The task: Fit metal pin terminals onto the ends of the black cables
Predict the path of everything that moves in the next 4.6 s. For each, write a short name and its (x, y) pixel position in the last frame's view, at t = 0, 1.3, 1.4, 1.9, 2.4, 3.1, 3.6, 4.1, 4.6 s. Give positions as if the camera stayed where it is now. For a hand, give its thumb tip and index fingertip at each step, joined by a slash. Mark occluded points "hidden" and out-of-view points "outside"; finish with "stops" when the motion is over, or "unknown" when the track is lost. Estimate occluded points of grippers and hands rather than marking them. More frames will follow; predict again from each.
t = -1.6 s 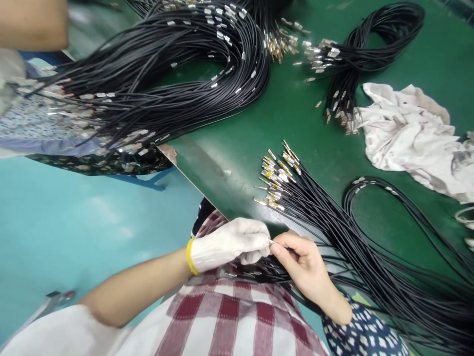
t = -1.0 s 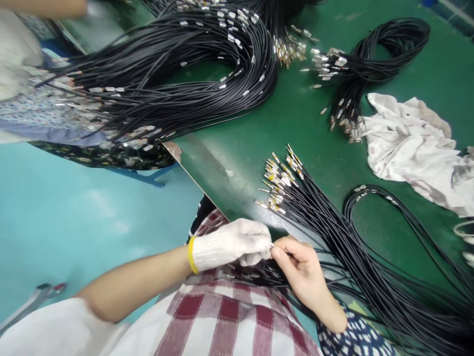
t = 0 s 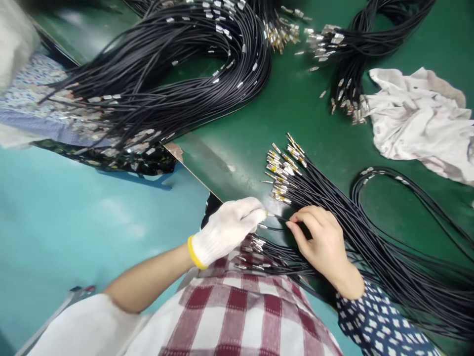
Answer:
black cable with metal terminal: (281, 219) (268, 221) (270, 219) (271, 219) (271, 220) (261, 234) hidden hidden hidden
black cable with metal terminal: hidden hidden hidden hidden hidden hidden (293, 213) (283, 218) (282, 217)
left hand: (263, 210)/(257, 225) (259, 217)/(257, 229) (264, 215)/(261, 227) (273, 216)/(262, 228) (273, 217)/(260, 229) (258, 210)/(250, 222) (278, 210)/(277, 217) (277, 212)/(275, 221) (276, 211)/(267, 224)
right hand: (289, 220)/(292, 222) (267, 219)/(272, 234) (270, 218)/(273, 233) (271, 219)/(274, 233) (269, 218)/(276, 233) (266, 241)/(262, 231) (297, 214)/(298, 217) (285, 216)/(284, 225) (282, 217)/(286, 231)

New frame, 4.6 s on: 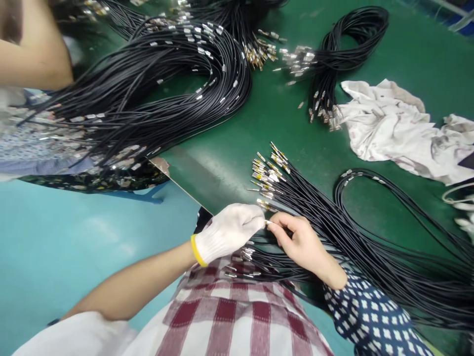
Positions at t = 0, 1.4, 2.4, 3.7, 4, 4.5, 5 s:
black cable with metal terminal: (269, 223) (269, 222) (271, 220) (272, 227) (277, 254) (274, 263) (278, 262)
left hand: (262, 217)/(254, 231) (264, 220)/(258, 231) (267, 217)/(264, 228) (265, 224)/(261, 236) (267, 250)/(264, 264) (262, 259)/(262, 274) (274, 265)/(268, 274)
right hand: (268, 223)/(274, 237) (267, 223)/(268, 236) (272, 221)/(272, 234) (271, 226)/(270, 240) (281, 251)/(276, 272) (277, 263)/(274, 279) (293, 261)/(278, 256)

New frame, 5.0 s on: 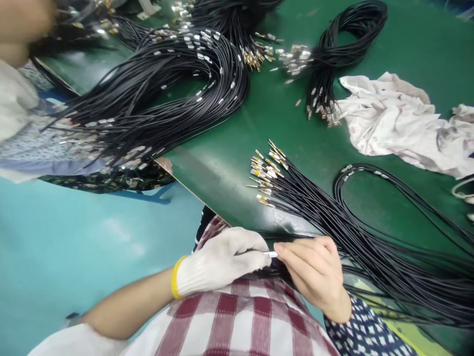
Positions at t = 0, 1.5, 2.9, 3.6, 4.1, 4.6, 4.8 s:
black cable with metal terminal: (274, 254) (274, 246) (267, 233) (271, 237) (271, 237) hidden hidden
black cable with metal terminal: hidden hidden (278, 207) (277, 206) (278, 209) (276, 225) (276, 228)
left hand: (270, 257)/(264, 266) (266, 247)/(259, 259) (251, 228)/(254, 240) (257, 238)/(257, 240) (251, 211)/(251, 215) (260, 217)/(262, 226) (255, 217)/(257, 227)
right hand: (289, 254)/(272, 247) (273, 245)/(274, 259) (274, 230)/(276, 250) (279, 216)/(279, 214) (283, 210)/(282, 213) (283, 225)/(278, 225) (279, 228)/(281, 222)

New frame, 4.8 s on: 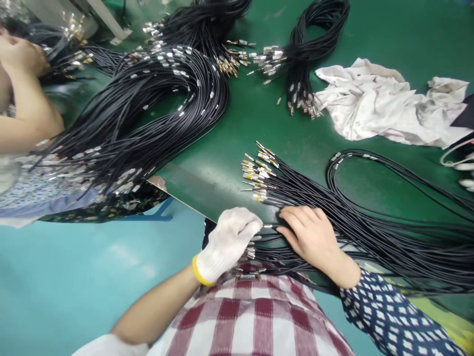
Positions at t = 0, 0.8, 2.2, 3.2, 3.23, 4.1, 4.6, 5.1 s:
black cable with metal terminal: (275, 226) (255, 233) (252, 228) (242, 235) (242, 235) hidden hidden hidden
black cable with metal terminal: hidden hidden hidden hidden hidden (272, 208) (261, 226) (257, 228)
left hand: (253, 219)/(257, 229) (245, 227)/(248, 238) (253, 227)/(249, 241) (237, 211)/(243, 223) (240, 214)/(245, 224) (253, 208)/(250, 201) (249, 221)/(253, 233) (247, 224)/(249, 236)
right hand: (279, 226)/(280, 219) (256, 231)/(259, 248) (254, 229)/(255, 244) (255, 241)/(251, 234) (259, 232)/(257, 227) (279, 206)/(281, 210) (262, 224)/(262, 235) (257, 229)/(259, 240)

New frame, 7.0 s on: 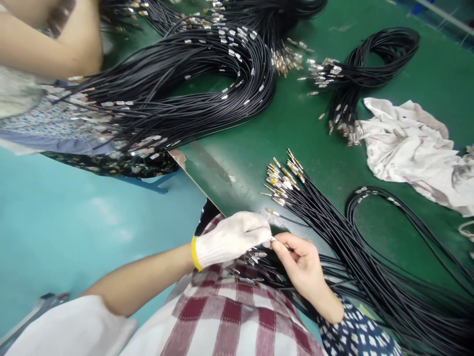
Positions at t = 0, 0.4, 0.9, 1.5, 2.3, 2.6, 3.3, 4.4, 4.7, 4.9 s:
black cable with metal terminal: (273, 239) (261, 242) hidden hidden hidden hidden hidden hidden hidden hidden
black cable with metal terminal: (284, 218) (284, 218) (282, 229) (270, 237) (270, 232) (271, 232) (274, 233) (276, 236) (277, 232) (286, 226)
left hand: (269, 232)/(262, 244) (262, 220)/(259, 236) (268, 224)/(268, 227) (265, 230)/(261, 242) (268, 228)/(262, 241) (268, 227)/(262, 240) (270, 228)/(266, 241) (276, 236)/(270, 246) (279, 232)/(270, 242) (286, 217)/(280, 229)
right hand: (272, 240)/(271, 254) (271, 248)/(262, 248) (288, 230)/(287, 234) (275, 237)/(273, 246) (275, 232)/(273, 245) (276, 234)/(276, 248) (279, 234)/(279, 247) (278, 237)/(280, 249) (280, 234)/(280, 248) (294, 229)/(285, 237)

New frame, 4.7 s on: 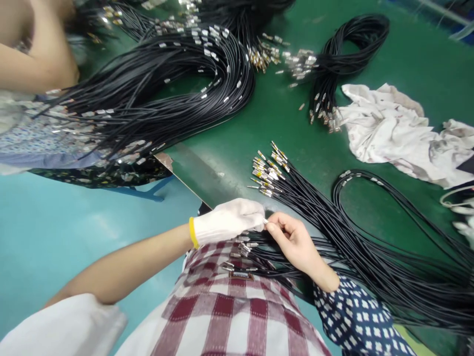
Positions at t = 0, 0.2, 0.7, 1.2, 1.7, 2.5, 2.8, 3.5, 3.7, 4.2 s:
black cable with metal terminal: (266, 222) (275, 214) (274, 208) (274, 208) (256, 218) (254, 218) (255, 217) (277, 203) stops
left hand: (265, 220)/(257, 230) (269, 204)/(266, 216) (278, 195)/(280, 200) (278, 196)/(282, 200) (264, 165)/(289, 192) (266, 164)/(294, 189) (262, 162)/(288, 183) (284, 189)/(292, 193) (284, 190)/(293, 194) (286, 195)/(297, 202)
right hand: (265, 221)/(269, 235) (277, 213)/(272, 223) (274, 210)/(270, 217) (273, 210)/(269, 214) (257, 220)/(260, 232) (254, 218)/(261, 231) (256, 217)/(262, 230) (276, 206)/(272, 209) stops

